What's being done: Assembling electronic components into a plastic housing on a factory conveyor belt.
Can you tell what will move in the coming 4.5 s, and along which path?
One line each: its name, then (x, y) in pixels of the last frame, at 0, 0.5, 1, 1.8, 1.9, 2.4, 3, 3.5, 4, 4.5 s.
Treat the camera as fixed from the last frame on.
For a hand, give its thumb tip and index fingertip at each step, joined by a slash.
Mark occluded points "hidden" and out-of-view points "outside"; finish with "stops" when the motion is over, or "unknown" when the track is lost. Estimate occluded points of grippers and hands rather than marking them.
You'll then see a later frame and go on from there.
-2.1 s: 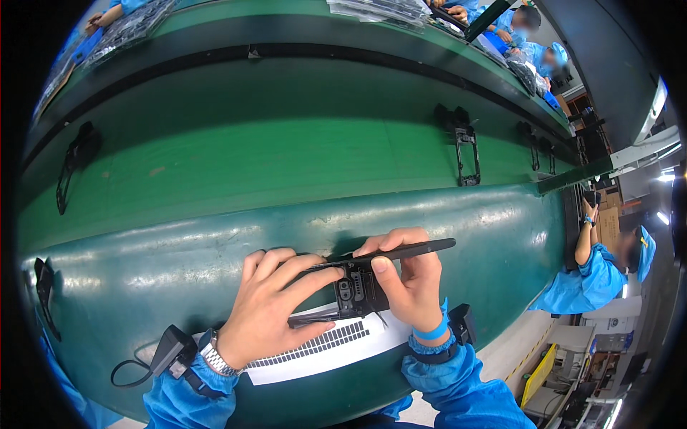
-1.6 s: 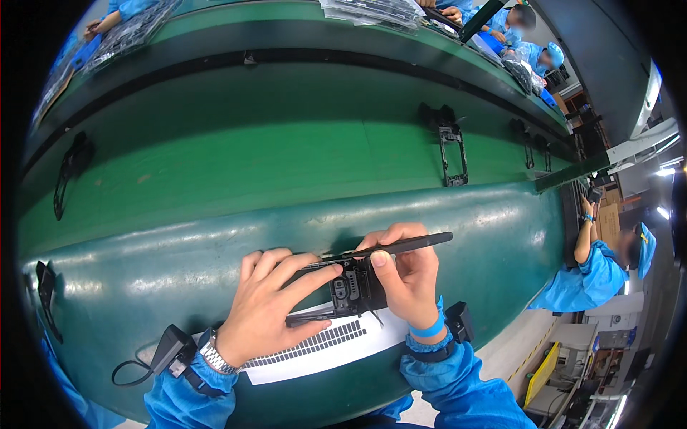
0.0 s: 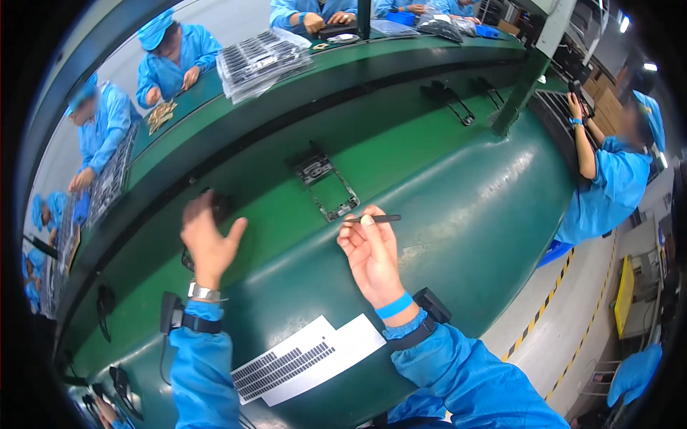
black tweezers: (372, 219) (377, 223) (293, 276) (304, 290) (304, 289) (306, 289) (307, 290) (307, 291) (307, 288) (308, 279)
black plastic housing: (204, 222) (117, 306) stops
black plastic housing: (325, 182) (286, 191) (283, 327) (303, 329) stops
left hand: (239, 221)/(211, 195) (257, 188)/(256, 184) (269, 320)/(274, 306) (308, 354)/(281, 315) (308, 353)/(280, 314) (308, 352)/(282, 314) (308, 353)/(282, 313) (308, 354)/(281, 322) stops
right hand: (368, 217)/(365, 210) (365, 221)/(363, 214) (279, 294)/(277, 276) (293, 304)/(288, 292) (292, 304)/(288, 292) (293, 303)/(290, 295) (293, 304)/(291, 295) (292, 305)/(291, 297) (293, 302)/(292, 291) (299, 286)/(300, 274)

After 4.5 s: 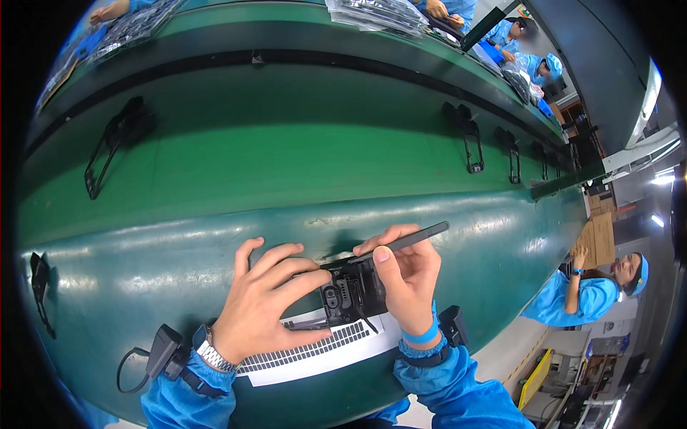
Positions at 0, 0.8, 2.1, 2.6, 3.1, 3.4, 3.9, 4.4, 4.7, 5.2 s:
black tweezers: (389, 247) (391, 241) (406, 289) (385, 324) (396, 322) (405, 317) (389, 324) (394, 323) (404, 314) (460, 233)
black plastic housing: (335, 296) (334, 292) (230, 128) stops
left hand: (328, 332)/(321, 282) (325, 328)/(322, 274) (311, 328)/(324, 310) (325, 332)/(338, 320) (332, 332)/(347, 320) (345, 328)/(360, 316) (326, 333)/(342, 321) (332, 333)/(347, 321) (336, 333)/(351, 320) (351, 268)/(351, 214)
right hand: (372, 250)/(379, 236) (380, 242)/(382, 231) (366, 303)/(365, 288) (361, 328)/(360, 320) (371, 328)/(370, 319) (381, 323)/(381, 314) (364, 330)/(363, 320) (369, 329)/(368, 321) (378, 323)/(377, 314) (450, 225)/(450, 221)

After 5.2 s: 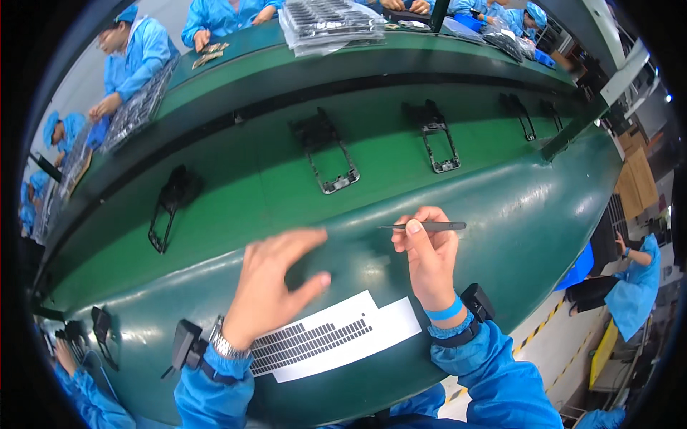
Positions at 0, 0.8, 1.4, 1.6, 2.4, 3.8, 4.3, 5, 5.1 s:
black tweezers: (424, 226) (425, 220) (359, 246) (358, 250) (361, 250) (368, 248) (440, 225) (413, 219) (404, 215)
black plastic housing: (327, 153) (299, 241) (327, 292) (330, 294) hidden (341, 294) (341, 289) (261, 218) (252, 210)
black plastic housing: (437, 139) (437, 139) (437, 139) (437, 139) (437, 139) (437, 139) (437, 139) (437, 139) (286, 153)
left hand: (326, 276)/(318, 232) (290, 279)/(286, 217) (333, 322)/(313, 264) (335, 321)/(314, 265) unknown
right hand: (409, 221)/(413, 216) (406, 222)/(411, 212) (336, 262)/(340, 247) (337, 264)/(341, 249) (338, 264)/(344, 253) (348, 258)/(354, 247) (420, 222)/(426, 215) (396, 211)/(398, 208) (387, 209)/(389, 206)

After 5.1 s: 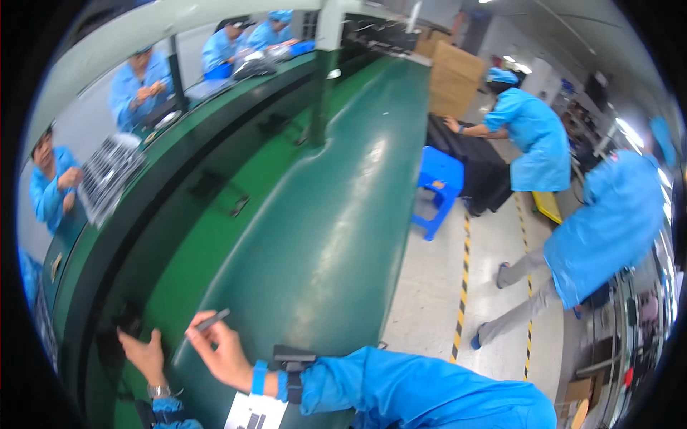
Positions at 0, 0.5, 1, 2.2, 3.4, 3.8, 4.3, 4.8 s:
black tweezers: (207, 323) (204, 343) (266, 410) (266, 406) (232, 395) (200, 352) stops
black plastic housing: (152, 377) (118, 364) stops
black plastic housing: (132, 325) (179, 370) (243, 360) (261, 338) (255, 349) (261, 364) (266, 363) (267, 363)
left hand: (147, 332)/(115, 324) (198, 393)/(159, 364) (239, 413)/(178, 377) (242, 415)/(182, 376) (242, 412)/(187, 376) (243, 410)/(199, 382) stops
right hand: (191, 330)/(193, 325) (192, 365)/(186, 357) (265, 426)/(255, 421) (267, 417)/(258, 414) (234, 406)/(226, 394) (200, 369)/(196, 361) stops

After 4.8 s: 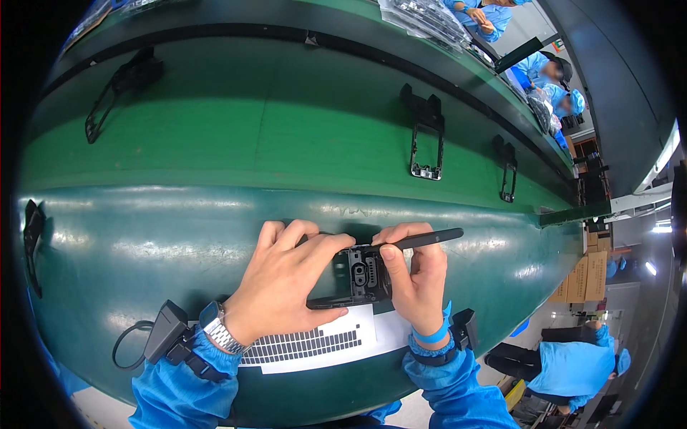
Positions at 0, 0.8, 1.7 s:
black tweezers: (414, 241) (416, 241) (461, 225)
right hand: (382, 244)/(388, 235) (383, 244)/(389, 234) (456, 220)/(453, 213)

